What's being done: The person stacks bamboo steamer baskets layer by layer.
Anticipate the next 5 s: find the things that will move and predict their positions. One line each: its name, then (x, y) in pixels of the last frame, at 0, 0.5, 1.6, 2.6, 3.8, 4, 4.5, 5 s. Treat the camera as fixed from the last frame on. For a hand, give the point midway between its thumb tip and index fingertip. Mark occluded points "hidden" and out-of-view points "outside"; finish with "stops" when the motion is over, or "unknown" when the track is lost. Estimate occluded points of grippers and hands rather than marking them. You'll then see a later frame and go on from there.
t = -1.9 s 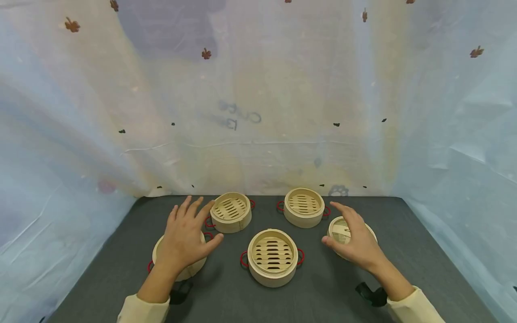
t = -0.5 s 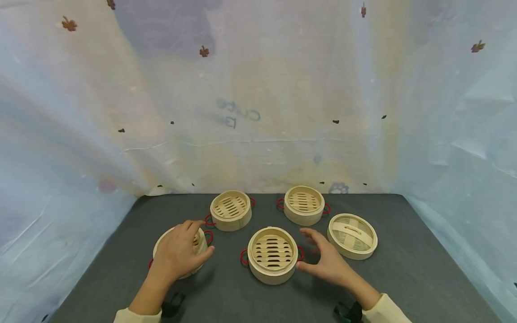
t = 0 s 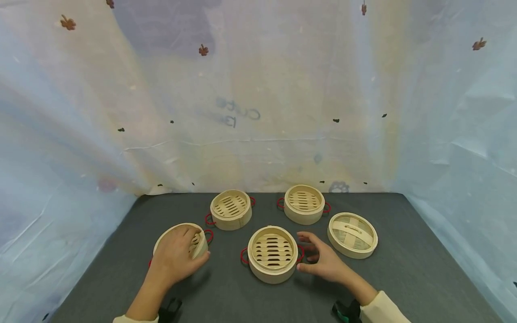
round bamboo steamer basket with red handles: (180, 249) (180, 249) (181, 248) (179, 237) (212, 223) (216, 222) (228, 224) (240, 227)
left hand: (200, 244) (197, 249) (192, 254) (189, 246) (217, 236) (222, 236) (233, 237) (244, 240)

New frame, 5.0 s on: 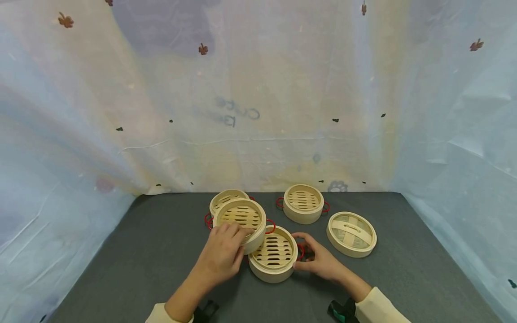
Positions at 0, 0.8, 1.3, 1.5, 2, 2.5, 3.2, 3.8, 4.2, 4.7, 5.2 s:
round bamboo steamer basket with red handles: (240, 226) (254, 229) (260, 233) (262, 233) (266, 235) (271, 238) (273, 240) stops
left hand: (245, 240) (259, 245) (265, 248) (267, 249) (272, 251) (277, 254) (281, 257) (281, 257) (280, 258) stops

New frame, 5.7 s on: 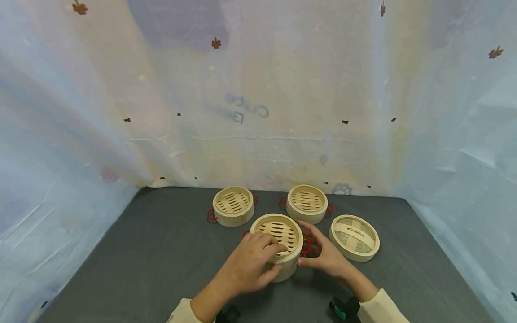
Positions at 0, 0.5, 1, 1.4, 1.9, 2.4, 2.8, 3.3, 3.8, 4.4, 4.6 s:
left hand: (280, 261) (273, 256) (264, 246) (257, 240) (247, 230) (239, 225) (235, 223) (233, 219) (232, 216) stops

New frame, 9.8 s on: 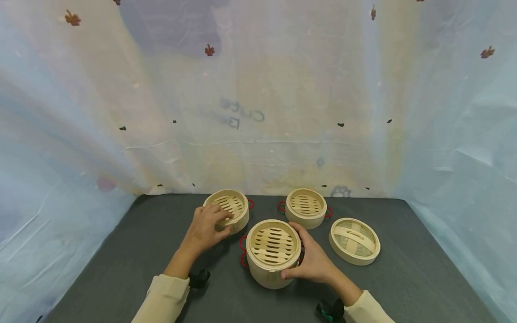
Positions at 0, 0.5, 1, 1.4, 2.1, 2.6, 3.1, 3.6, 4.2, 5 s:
round bamboo steamer basket with red handles: (226, 212) (227, 211) (226, 210) (227, 209) (230, 208) (231, 207) (237, 208) (252, 216) (266, 226) (273, 234)
left hand: (226, 224) (227, 223) (226, 222) (226, 222) (227, 221) (227, 221) (233, 224) (247, 234) (259, 247) (264, 252)

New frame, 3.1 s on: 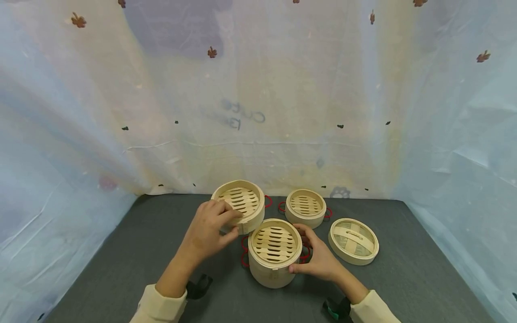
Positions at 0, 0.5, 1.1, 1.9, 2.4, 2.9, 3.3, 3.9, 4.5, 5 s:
round bamboo steamer basket with red handles: (238, 207) (253, 215) (267, 225) (273, 233) stops
left hand: (234, 223) (248, 233) (260, 245) (265, 251) (266, 252) stops

